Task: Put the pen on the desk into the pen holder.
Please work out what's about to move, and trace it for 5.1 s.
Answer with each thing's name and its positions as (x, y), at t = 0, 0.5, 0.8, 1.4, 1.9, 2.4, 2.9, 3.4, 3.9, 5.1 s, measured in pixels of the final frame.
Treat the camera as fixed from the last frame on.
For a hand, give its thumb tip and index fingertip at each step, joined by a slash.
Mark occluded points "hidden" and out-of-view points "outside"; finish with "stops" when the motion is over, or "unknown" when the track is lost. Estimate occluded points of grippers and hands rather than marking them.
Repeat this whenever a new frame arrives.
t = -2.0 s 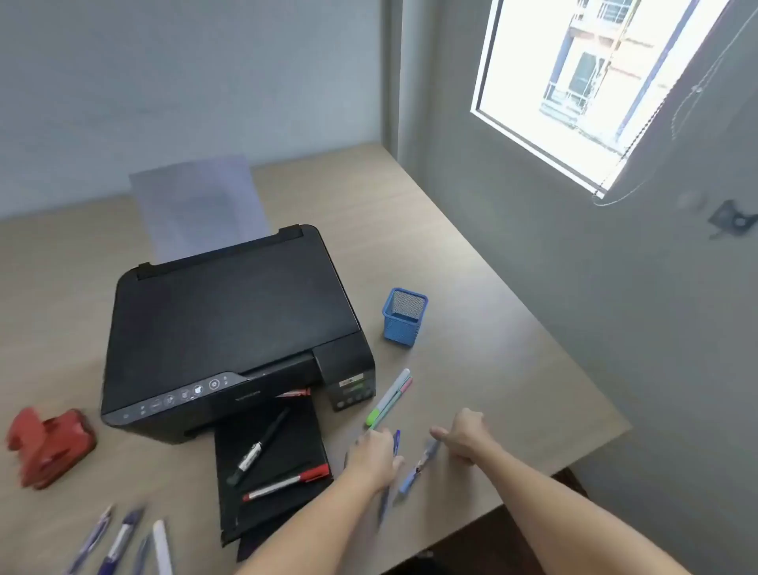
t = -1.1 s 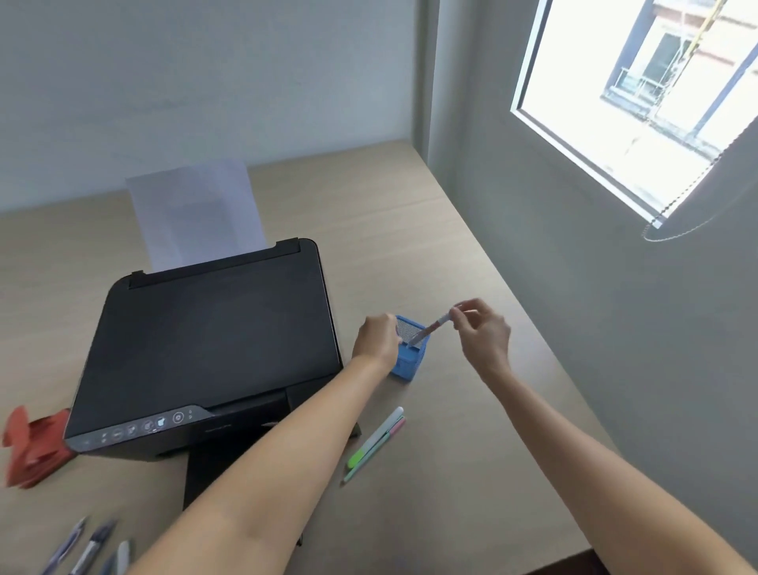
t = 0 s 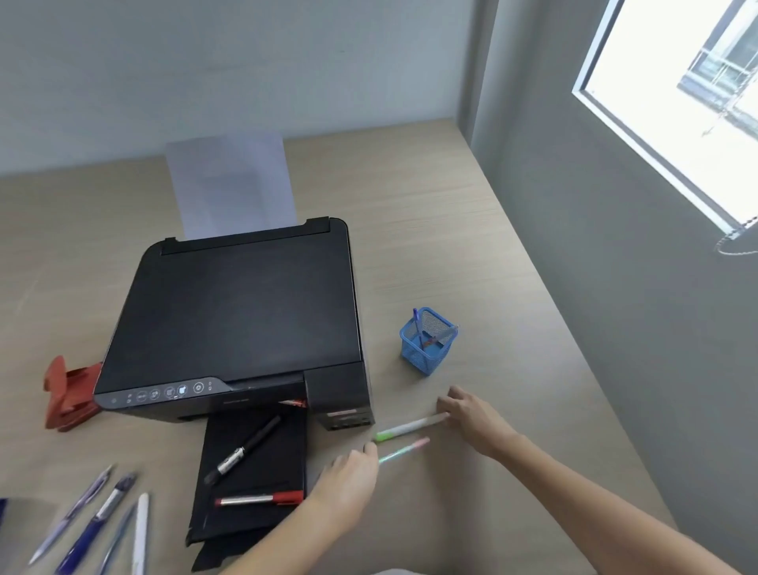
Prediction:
white and green highlighter: (411, 427) (486, 343) (453, 341) (434, 341) (434, 341) (434, 341) hidden hidden hidden hidden
black and white marker: (242, 451) (242, 451) (242, 451) (254, 438) (231, 415) (416, 328) (425, 336) (425, 329) (425, 329) hidden
white marker with red cap: (259, 499) (259, 499) (259, 499) (264, 498) (332, 471) (482, 338) (446, 329) (439, 322) stops
pink pen with red cap: (293, 403) (293, 403) (293, 403) (293, 403) (293, 403) (293, 403) (293, 403) (293, 403) (268, 411) (439, 341)
white pen: (141, 533) (141, 533) (141, 533) (141, 533) (141, 533) (141, 533) (141, 533) (141, 533) (153, 524) (416, 328)
left hand: (355, 470)/(363, 462) (400, 343)/(408, 335) (419, 420)/(431, 392) (231, 462)/(223, 452) (184, 437)/(192, 429) (393, 320)/(399, 317) (402, 340)/(409, 330) (159, 515)/(158, 506) (148, 555)/(140, 556) (394, 308)/(407, 309)
right hand: (448, 418)/(443, 417) (526, 349)/(523, 345) (478, 339)/(471, 337) (286, 500)/(289, 477) (351, 476)/(360, 478) (518, 365)/(505, 361) (455, 326)/(461, 325) (292, 450)/(289, 437) (310, 440)/(302, 430) (464, 334)/(458, 344)

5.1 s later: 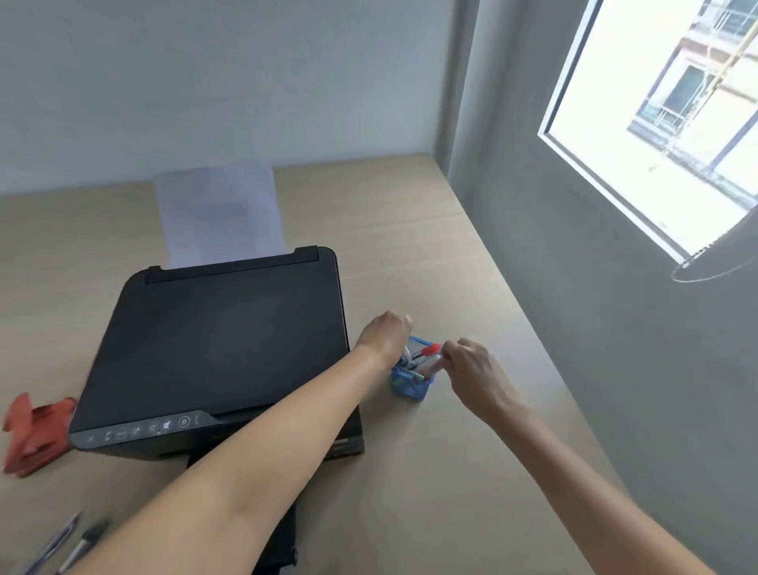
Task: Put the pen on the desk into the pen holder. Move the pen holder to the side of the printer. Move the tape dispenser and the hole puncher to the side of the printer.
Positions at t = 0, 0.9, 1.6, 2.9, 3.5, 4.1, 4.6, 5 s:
blue mesh pen holder: (413, 372) (413, 372) (413, 372) (413, 372) (424, 375) (400, 333) (385, 311) (381, 312)
pink pen with red cap: (429, 365) (396, 299) stops
silver pen and thick blue pen bunch: (69, 545) (69, 545) (49, 548) (411, 345) hidden hidden hidden hidden
thin blue capped pen: outside outside outside (444, 353) hidden hidden hidden hidden
left hand: (384, 334)/(396, 334) (37, 558)/(40, 548) outside (400, 344)/(393, 344) (434, 327)/(428, 324) (374, 317)/(396, 319) (361, 294)/(379, 296) (343, 246)/(365, 254)
right hand: (453, 358)/(447, 368) (123, 437)/(116, 433) outside (463, 348)/(465, 353) (445, 343)/(433, 337) (420, 330)/(407, 329) (405, 305)/(395, 314) (389, 243)/(384, 259)

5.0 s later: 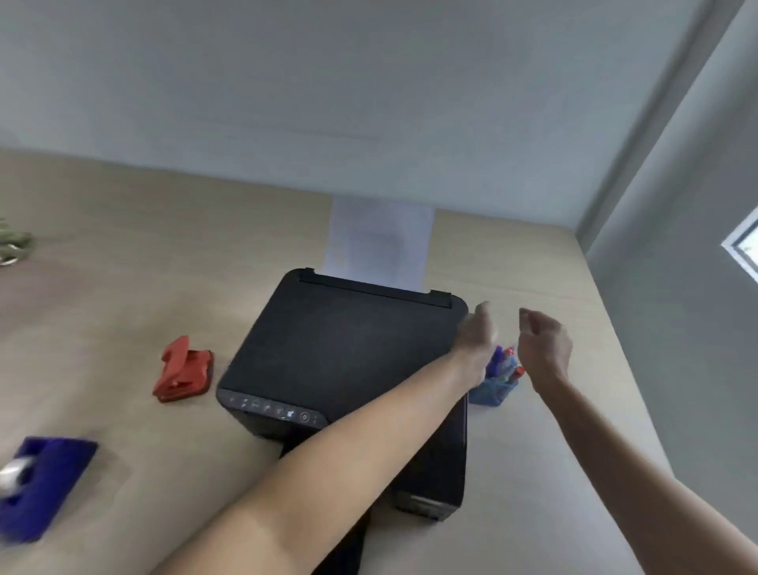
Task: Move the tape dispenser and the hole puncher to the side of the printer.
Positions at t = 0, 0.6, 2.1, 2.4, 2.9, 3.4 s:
blue tape dispenser: (41, 486) (41, 486) (382, 386) (511, 464) (472, 444) (469, 433)
red hole puncher: (184, 370) (184, 370) (466, 262) (605, 337) (555, 411) (523, 409)
left hand: (485, 308)/(503, 322) (36, 440)/(22, 442) (391, 391)/(364, 398) (553, 470)/(514, 453) (502, 443)/(474, 423) (500, 434)/(466, 410)
right hand: (527, 317)/(515, 330) (178, 320)/(175, 320) (479, 265)/(487, 266) (630, 341)/(640, 346) (574, 413)/(581, 413) (542, 417)/(548, 416)

